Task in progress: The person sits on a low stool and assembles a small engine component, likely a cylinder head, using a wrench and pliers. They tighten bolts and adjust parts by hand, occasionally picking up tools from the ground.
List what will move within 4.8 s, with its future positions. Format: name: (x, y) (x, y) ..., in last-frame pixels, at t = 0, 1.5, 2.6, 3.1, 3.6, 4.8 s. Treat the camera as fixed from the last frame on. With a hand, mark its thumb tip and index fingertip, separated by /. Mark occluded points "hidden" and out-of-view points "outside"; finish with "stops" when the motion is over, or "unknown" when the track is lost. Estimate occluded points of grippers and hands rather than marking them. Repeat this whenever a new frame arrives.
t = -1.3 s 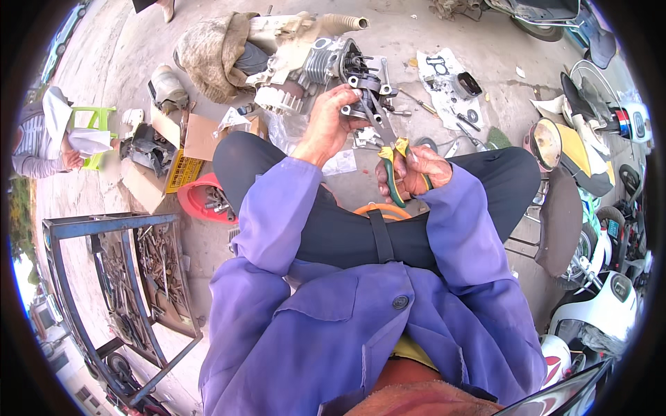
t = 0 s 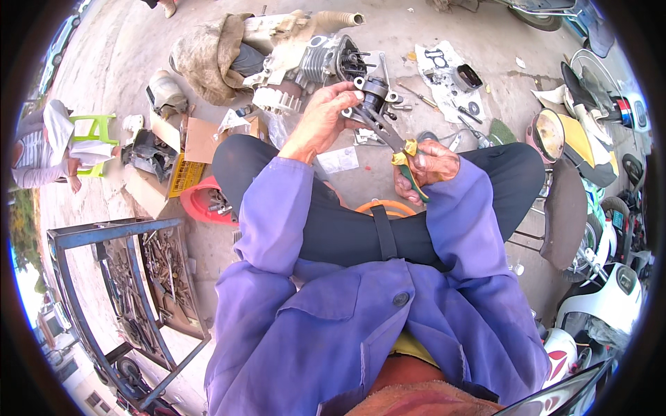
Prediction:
dark metal rocker arm holder: (373, 99) (373, 103) (345, 86) (354, 103) (381, 89) (367, 76)
green and yellow handled pliers: (402, 156) (401, 144) (445, 90) (451, 125) hidden (450, 105)
left hand: (356, 92)/(361, 87) (362, 99)/(375, 99) (329, 84)/(346, 75) (340, 100)/(355, 95) (365, 86)/(381, 84) (358, 85)/(359, 74)
right hand: (417, 158)/(395, 166) (413, 145)/(395, 152) (436, 97)/(436, 106) (447, 132)/(452, 130) (463, 70)/(470, 69) (361, 118)/(366, 112)

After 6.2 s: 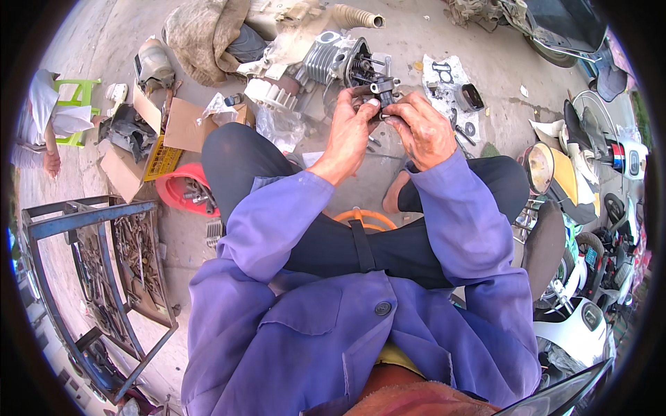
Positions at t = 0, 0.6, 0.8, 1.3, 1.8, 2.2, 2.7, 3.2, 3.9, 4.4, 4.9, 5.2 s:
dark metal rocker arm holder: (377, 94) (373, 100) (373, 100) (375, 100) (374, 102) (374, 104) (377, 122) (341, 130) (344, 123) (337, 118) (356, 107) (365, 110)
small dark metal rod tool: hidden hidden hidden hidden hidden (380, 121) (407, 98) (366, 85) (380, 90) (367, 99) (389, 95) (399, 91)
left hand: (376, 102)/(368, 90) (374, 104)/(365, 94) (373, 106)/(363, 95) (374, 106)/(362, 96) (373, 108)/(362, 98) (369, 108)/(362, 99) (365, 123)/(368, 113) (329, 132)/(335, 124) (327, 125)/(337, 111) (318, 108)/(345, 109) (338, 92)/(360, 102) (349, 89)/(377, 100)
right hand: (394, 123)/(392, 111) (390, 128)/(392, 118) (388, 129)/(390, 119) (392, 132)/(389, 121) (387, 131)/(387, 122) (384, 132)/(384, 123) (411, 106)/(410, 94) (373, 90)/(372, 84) (384, 95)/(385, 87) (375, 103)/(370, 98) (397, 97)/(391, 92) (408, 94)/(401, 88)

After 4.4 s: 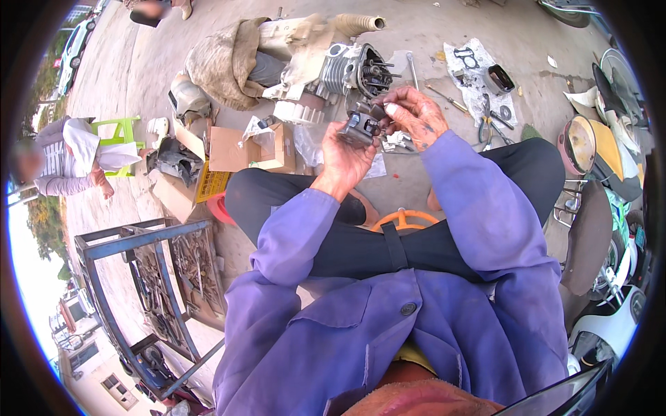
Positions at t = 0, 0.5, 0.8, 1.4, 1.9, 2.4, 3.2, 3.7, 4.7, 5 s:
dark metal rocker arm holder: (361, 126) (377, 112) (386, 113) (377, 100) (375, 100) (376, 99) (366, 136) stops
small dark metal rod tool: (383, 104) (404, 95) (413, 89) hidden hidden hidden (387, 87) (389, 87) (381, 86) (382, 86)
left hand: (341, 120)/(368, 116) (355, 102)/(380, 106) (365, 97)/(396, 101) (354, 94)/(392, 96) (354, 95)/(390, 92) (352, 95)/(391, 95) (341, 124)/(379, 126) (342, 124)/(380, 124) (340, 123)/(378, 124) (338, 127)/(375, 126)
right hand: (390, 106)/(386, 101) (412, 95)/(406, 91) (422, 91)/(415, 86) (432, 89)/(428, 87) (428, 90)/(426, 89) (427, 91)/(424, 90) (393, 94)/(393, 87) (396, 94)/(397, 87) (373, 87)/(377, 83) (372, 86)/(377, 85)

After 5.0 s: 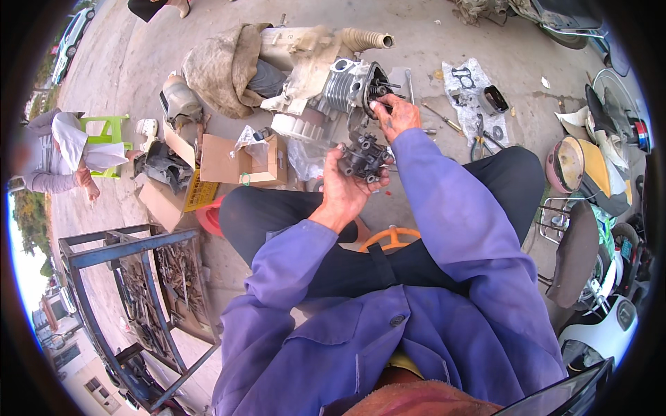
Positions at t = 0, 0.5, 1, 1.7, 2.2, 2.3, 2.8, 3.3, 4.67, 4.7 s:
dark metal rocker arm holder: (363, 157) (358, 154) (361, 158) (359, 156) (361, 153) (361, 154) (364, 152) (355, 148) stops
left hand: (338, 146)/(376, 146) (331, 142)/(369, 141) (332, 149)/(371, 144) (333, 146)/(368, 144) (334, 143)/(370, 142) (334, 144)/(371, 142) (336, 141)/(373, 139) (329, 140)/(365, 138) stops

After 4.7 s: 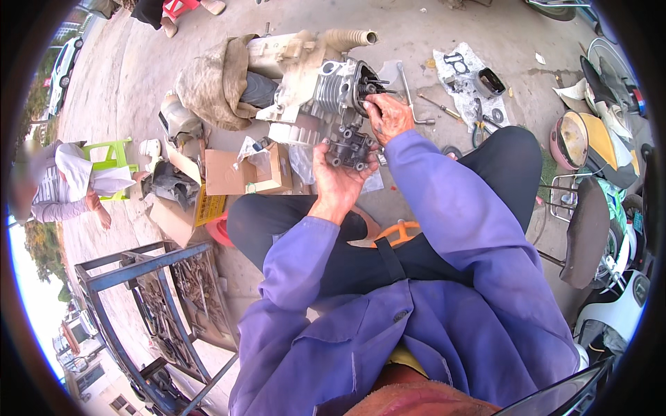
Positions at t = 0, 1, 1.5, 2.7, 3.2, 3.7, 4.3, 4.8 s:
dark metal rocker arm holder: (348, 149) (376, 138) (398, 139) (404, 146) (404, 144) stops
small dark metal rod tool: hidden (411, 115) (426, 130) hidden hidden hidden hidden hidden
left hand: (322, 141)/(358, 135) (354, 130)/(381, 128) (399, 150)/(386, 130) (401, 171)/(394, 127) (399, 173)/(391, 128) stops
right hand: (367, 105)/(367, 99) (405, 122)/(401, 109) (434, 134)/(420, 123) (421, 149)/(426, 145) (416, 154)/(422, 148) (417, 150)/(421, 149) stops

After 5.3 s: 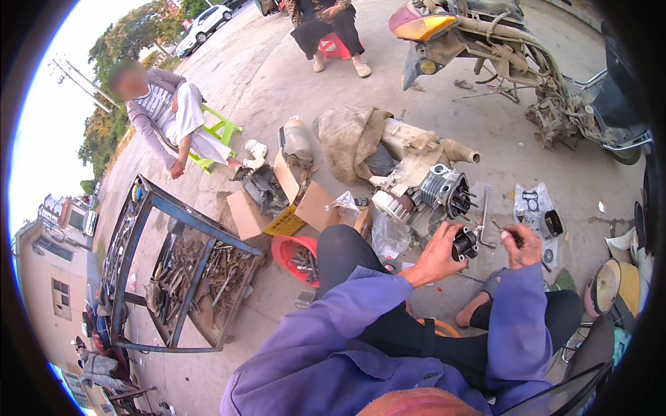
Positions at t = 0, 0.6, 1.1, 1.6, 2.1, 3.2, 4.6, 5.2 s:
dark metal rocker arm holder: (465, 244) (456, 254) (453, 252) stops
small dark metal rod tool: (508, 232) (493, 205) (481, 202) (473, 197) (469, 195) hidden hidden hidden
left hand: (464, 261)/(461, 225) (459, 267)/(457, 239) (454, 265)/(453, 237) (451, 266)/(448, 238) (450, 266)/(449, 239) (450, 263)/(447, 239) stops
right hand: (505, 236)/(506, 232) (486, 205)/(488, 200) (477, 204)/(479, 201) (470, 198)/(472, 196) (465, 198)/(466, 192) (462, 191)/(465, 198) (464, 193)/(467, 199) (473, 196)/(474, 198)

